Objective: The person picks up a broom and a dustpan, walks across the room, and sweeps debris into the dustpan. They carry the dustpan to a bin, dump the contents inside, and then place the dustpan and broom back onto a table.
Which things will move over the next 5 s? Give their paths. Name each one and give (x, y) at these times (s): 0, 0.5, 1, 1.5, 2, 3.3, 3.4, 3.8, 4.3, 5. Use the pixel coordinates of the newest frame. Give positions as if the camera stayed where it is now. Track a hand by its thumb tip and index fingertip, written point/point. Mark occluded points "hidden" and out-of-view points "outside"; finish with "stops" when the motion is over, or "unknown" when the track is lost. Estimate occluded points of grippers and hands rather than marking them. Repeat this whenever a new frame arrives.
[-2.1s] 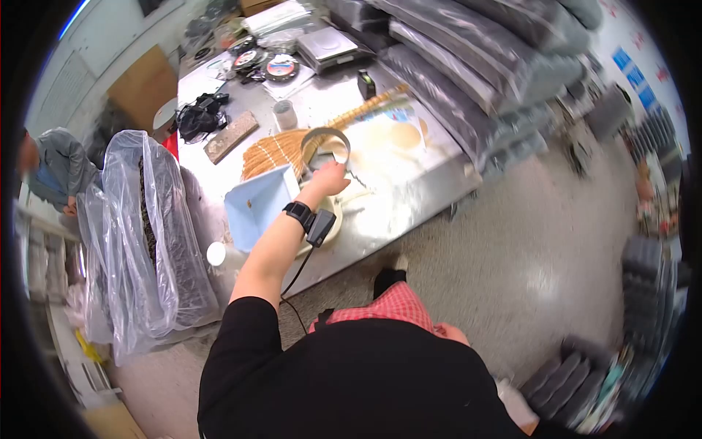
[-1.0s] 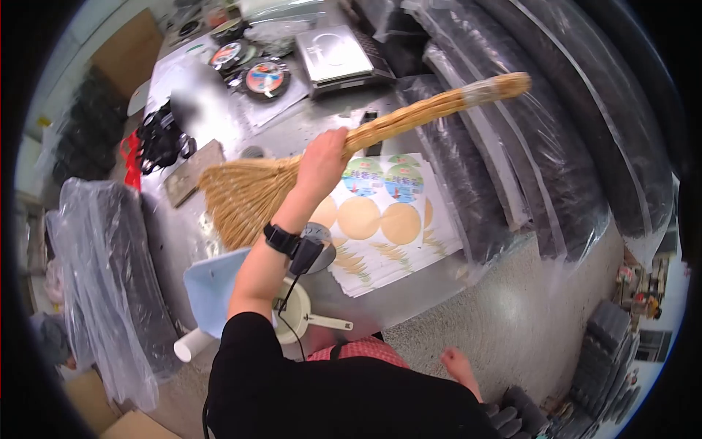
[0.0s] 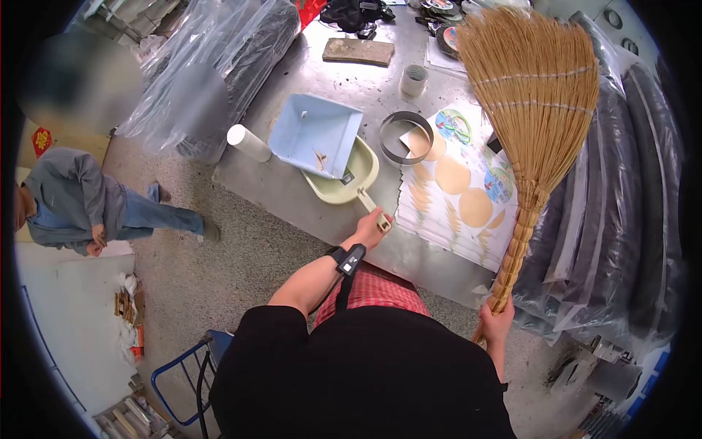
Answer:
straw broom: (533, 198) (519, 171) (125, 181) (110, 236) (102, 247) (95, 274) (96, 275) (106, 289) (113, 328) (127, 376)
pale green dustpan: (346, 176) (353, 167) (168, 251) (166, 305) (136, 316) (111, 326) (110, 325) (117, 332) (136, 375) (159, 399)
left hand: (376, 206)/(381, 211) (331, 286)/(334, 296) (165, 273)/(173, 271) (154, 307)/(157, 305) (122, 309)/(123, 307) (99, 324)/(99, 323) (98, 324)/(98, 323) (104, 332)/(104, 331) (123, 373)/(123, 372) (139, 394)/(137, 392)
right hand: (486, 305)/(493, 293) (462, 308)/(466, 291) (215, 263)/(210, 245) (155, 229)/(157, 226) (113, 228)/(115, 227) (95, 267)/(96, 263) (98, 270)/(99, 266) (102, 276)/(103, 275) (119, 332)/(120, 330) (122, 366)/(123, 363)

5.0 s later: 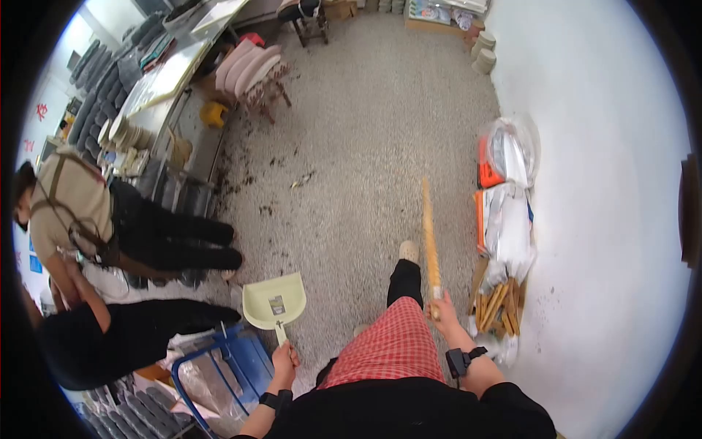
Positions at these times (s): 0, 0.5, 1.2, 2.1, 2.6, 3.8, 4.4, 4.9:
straw broom: (430, 236) (382, 132) (496, 67) (493, 44) (401, 12) outside outside outside
pale green dustpan: (274, 303) (317, 144) (356, 61) (402, 21) (390, 4) outside outside outside
left hand: (287, 341)/(291, 348) (320, 184)/(325, 190) (353, 74)/(357, 77) (410, 28)/(412, 30) (399, 7)/(401, 8) outside outside outside
right hand: (433, 298)/(442, 287) (401, 161)/(397, 166) (498, 86)/(502, 87) (491, 58)/(492, 60) (429, 18)/(427, 26) outside outside outside

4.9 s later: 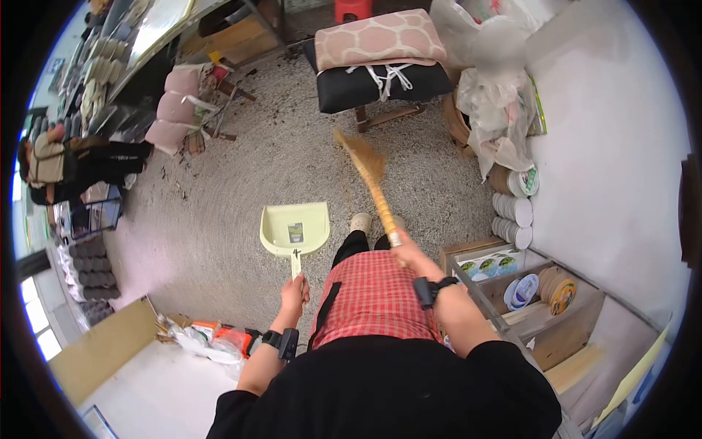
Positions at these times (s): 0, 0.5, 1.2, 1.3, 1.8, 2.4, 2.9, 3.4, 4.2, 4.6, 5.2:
straw broom: (373, 184) (456, 234) (251, 119) (273, 111) (236, 4) outside outside outside outside (280, 13) outside
pale green dustpan: (295, 230) (261, 224) (161, 174) (164, 164) (191, 49) (191, 12) (200, 10) (237, 3) outside outside (157, 6)
left hand: (301, 274)/(305, 282) (270, 266)/(275, 273) (179, 213)/(182, 219) (181, 204)/(183, 209) (192, 90)/(193, 95) (197, 39)/(195, 40) (203, 39)/(204, 38) (218, 29)/(219, 29) (225, 13)/(226, 15) (178, 38)/(178, 43) (163, 38)/(163, 44)
right hand: (392, 256)/(398, 229) (432, 253)/(435, 253) (251, 179)/(272, 160) (257, 159)/(280, 144) (242, 21)/(241, 27) outside outside outside outside (275, 32)/(288, 30) outside

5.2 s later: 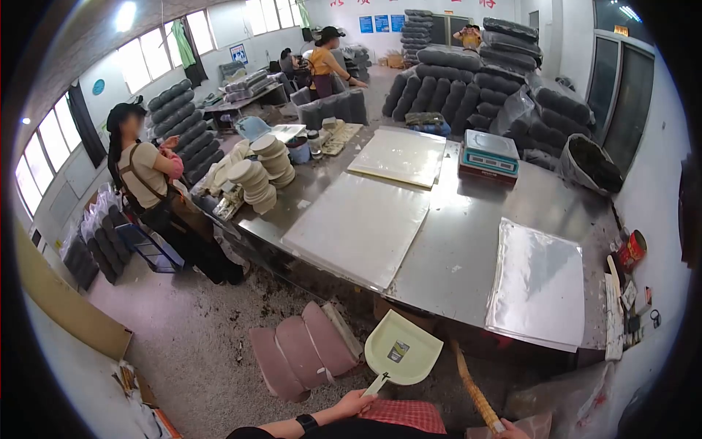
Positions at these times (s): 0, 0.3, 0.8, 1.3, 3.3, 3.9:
straw broom: (466, 379) (485, 369) (507, 348) hidden (459, 377) (422, 366)
pale green dustpan: (401, 349) (421, 340) (444, 322) hidden (457, 258) (457, 258)
left hand: (376, 395)/(372, 403) (397, 388)/(393, 395) (419, 382)/(421, 384) unknown
right hand: (498, 438)/(501, 423) (519, 419)/(518, 406) (503, 365)/(508, 353) unknown

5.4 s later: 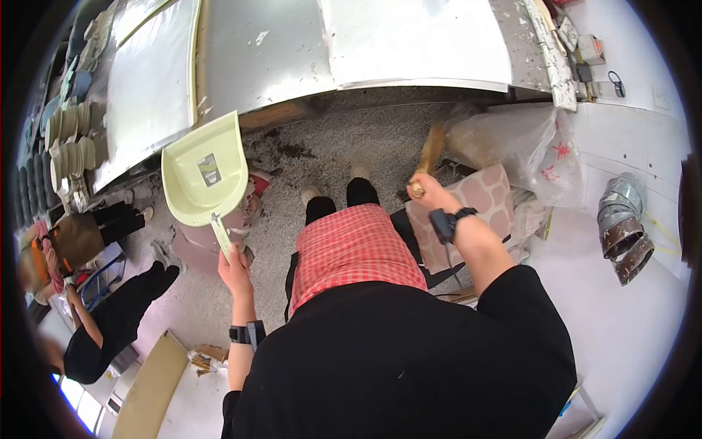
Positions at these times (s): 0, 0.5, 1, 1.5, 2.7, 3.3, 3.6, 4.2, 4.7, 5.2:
straw broom: (430, 154) (346, 207) (257, 227) (299, 271) (357, 300) hidden hidden hidden hidden (336, 301)
pale green dustpan: (206, 170) (159, 269) (176, 287) (171, 295) (206, 318) (207, 319) (206, 321) (205, 320) (204, 319) (194, 319)
left hand: (232, 245)/(238, 244) (200, 297)/(205, 301) (199, 288)/(205, 289) (197, 292)/(202, 292) (224, 314)/(232, 317) (225, 313)/(232, 316) (227, 315)/(234, 319) (229, 316)/(237, 319) (231, 316)/(237, 318) (219, 313)/(224, 318)
right hand: (412, 184)/(414, 183) (361, 262)/(372, 240) (272, 269)/(281, 246) (310, 302)/(311, 297) (344, 315)/(345, 311) (348, 312)/(346, 316) (347, 306)/(346, 308) (349, 291)/(350, 287) (357, 271)/(355, 274) (345, 302)/(345, 305)

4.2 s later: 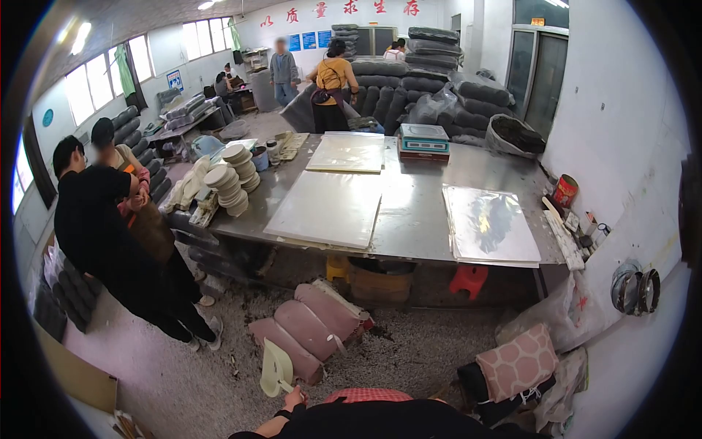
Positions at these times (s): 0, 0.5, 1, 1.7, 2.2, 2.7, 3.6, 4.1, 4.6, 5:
straw broom: hidden hidden (420, 402) (398, 380) (397, 373) (404, 404) outside (350, 421) (335, 355) (425, 331)
pale green dustpan: (275, 369) (274, 368) (255, 367) (257, 355) (254, 356) (241, 397) outside outside (248, 398) (279, 360)
stool with plain pink cushions: (309, 328) (309, 328) (309, 328) (309, 330) (310, 331) (300, 373) outside stops
left hand: (296, 386)/(303, 393) (297, 389)/(303, 393) (278, 383)/(280, 390) (282, 365)/(287, 367) (288, 366)/(288, 367) unknown
right hand: (425, 406)/(425, 406) (427, 404)/(425, 407) (429, 401)/(428, 404) (419, 409)/(415, 413) (412, 410)/(409, 413) unknown

